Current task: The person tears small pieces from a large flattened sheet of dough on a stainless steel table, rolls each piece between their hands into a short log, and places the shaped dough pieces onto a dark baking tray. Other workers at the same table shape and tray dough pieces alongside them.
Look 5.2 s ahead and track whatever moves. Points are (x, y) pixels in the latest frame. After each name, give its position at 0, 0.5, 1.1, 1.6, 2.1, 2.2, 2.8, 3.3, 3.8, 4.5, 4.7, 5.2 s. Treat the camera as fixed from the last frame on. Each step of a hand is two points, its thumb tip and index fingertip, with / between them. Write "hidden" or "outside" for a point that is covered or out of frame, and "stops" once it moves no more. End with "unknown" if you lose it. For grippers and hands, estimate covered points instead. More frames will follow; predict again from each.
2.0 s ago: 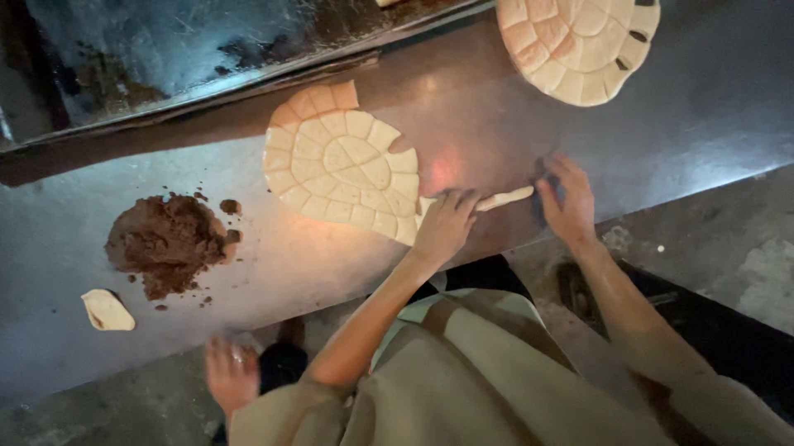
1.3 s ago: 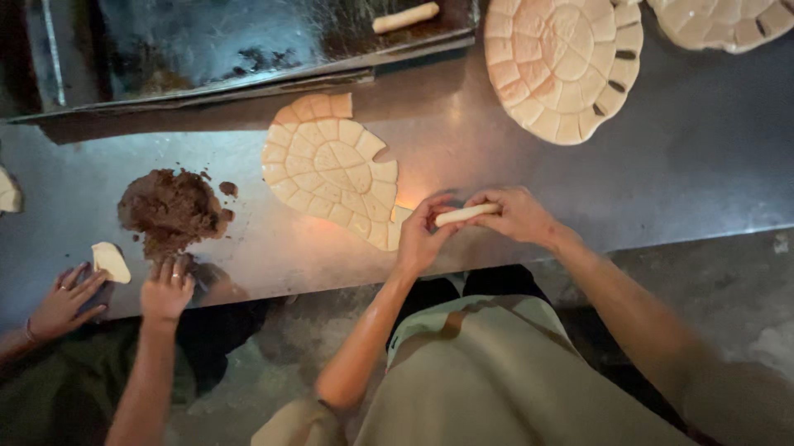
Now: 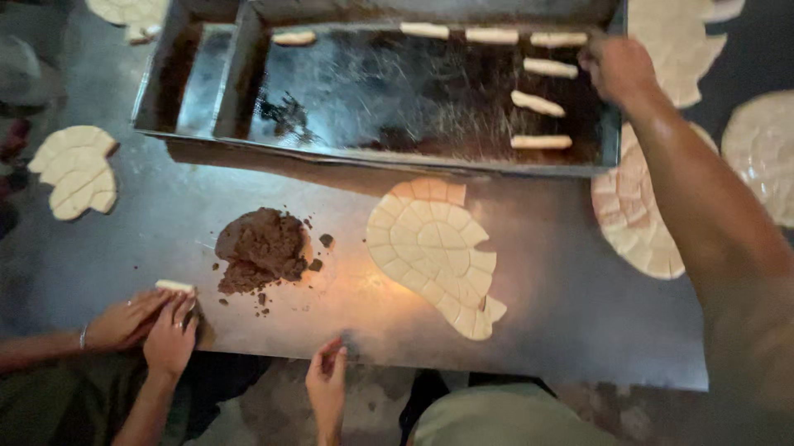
small pale dough piece: hidden hidden hidden hidden hidden hidden hidden outside (629, 281) (577, 295) (575, 305) (606, 258)
left hand: (342, 351)/(338, 341) (346, 336)/(347, 327) (342, 343)/(343, 335) (362, 326)/(366, 318) (363, 337)/(367, 330) (364, 333)/(367, 327) (469, 316)/(471, 309) (528, 324)/(531, 315) (617, 295)/(613, 276) (580, 295)/(577, 286) (575, 304)/(572, 300) (587, 234)/(582, 259)
right hand: (579, 66)/(576, 53) (536, 121)/(537, 107) (536, 114)/(537, 105) (572, 99)/(572, 90) (559, 99)/(550, 91) (601, 89)/(599, 80) (717, 256)/(718, 260) (762, 317)/(774, 319) (637, 289)/(626, 274) (588, 245)/(584, 276) (593, 255)/(585, 281) (648, 218)/(611, 248)

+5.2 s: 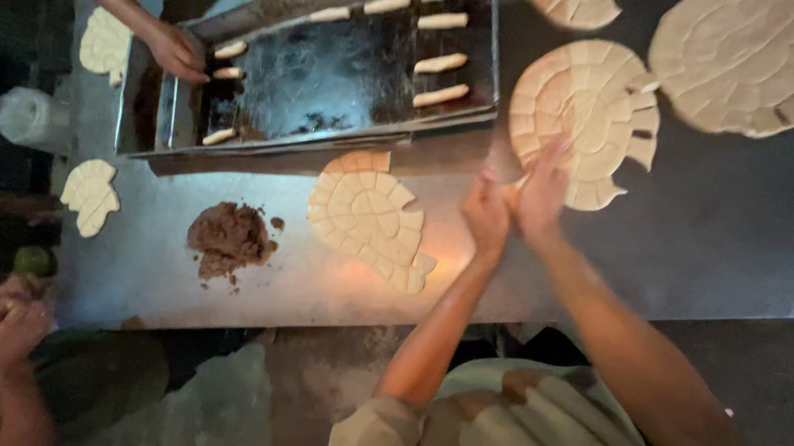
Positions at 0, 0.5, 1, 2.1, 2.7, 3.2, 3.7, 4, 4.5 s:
small pale dough piece: (514, 192) (497, 227) (495, 245) (445, 286) (596, 229) (502, 236) (516, 253) (505, 252) (481, 245)
left hand: (484, 172)/(496, 199) (463, 197)/(472, 220) (463, 213)/(481, 225) (446, 237)/(457, 258) (434, 260)/(437, 263) (490, 235)/(493, 217) (501, 238)/(521, 243) (506, 236)/(506, 236) (467, 228)/(476, 242)
right hand: (544, 144)/(521, 182) (534, 169)/(511, 205) (553, 189)/(525, 218) (480, 297)/(480, 289) (541, 251)/(570, 215) (512, 267)/(504, 251) (547, 267)/(526, 251) (542, 232)/(508, 235) (507, 207)/(503, 237)

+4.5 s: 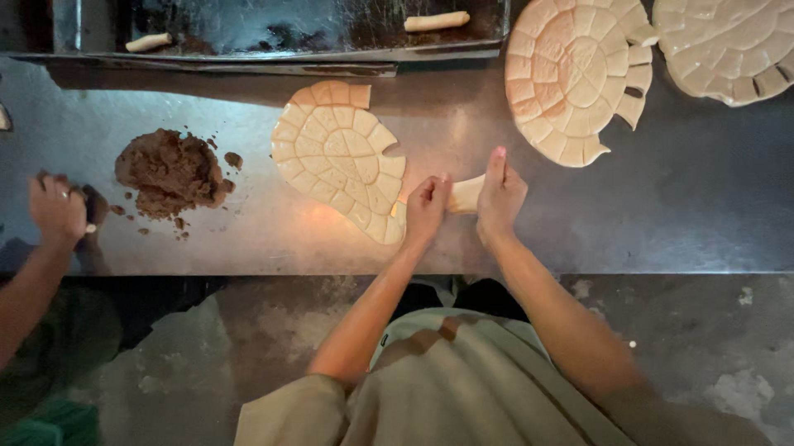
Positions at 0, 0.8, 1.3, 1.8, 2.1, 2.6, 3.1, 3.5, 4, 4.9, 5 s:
small pale dough piece: (465, 195) (519, 185) (489, 177) (483, 173) (479, 185) (477, 161) (477, 161) (477, 161) (477, 161) (490, 178) (490, 180)
pinch of brown filling: hidden hidden hidden hidden hidden hidden hidden (218, 143) (338, 153) (479, 155) (479, 154)
left hand: (448, 176)/(456, 191) (415, 191)/(435, 204) (477, 220)/(474, 201) (491, 239)/(486, 201) (497, 242)/(490, 203) (404, 234)/(414, 220) (298, 255)/(308, 246) (306, 236)/(317, 228) (327, 245)/(336, 236) (478, 160)/(477, 148) (479, 157)/(477, 145)
right hand: (493, 157)/(484, 188) (558, 201)/(552, 184) (473, 243)/(488, 205) (489, 199)/(488, 171) (458, 166)/(451, 130) (312, 167)/(300, 156) (291, 162)/(282, 159) (226, 148)/(220, 140) (340, 154)/(341, 151) (483, 158)/(480, 146) (481, 158)/(481, 145)

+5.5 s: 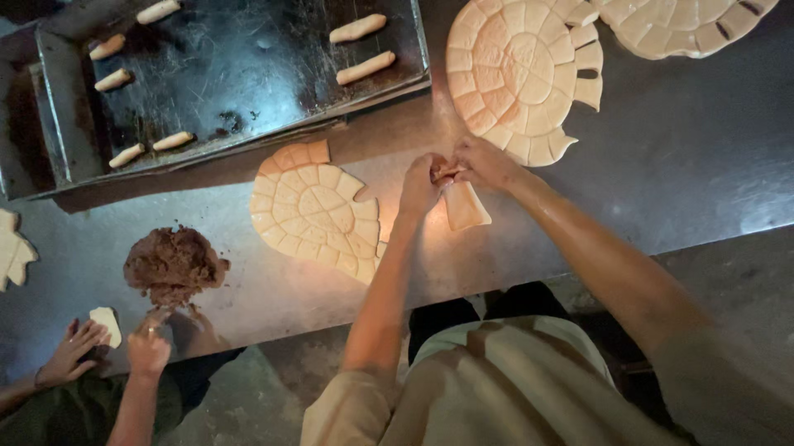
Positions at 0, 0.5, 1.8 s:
left hand: (455, 175)/(446, 156) (445, 188)/(447, 178) (456, 226)/(458, 203)
right hand: (451, 180)/(447, 164) (455, 185)/(452, 176) (475, 221)/(463, 206)

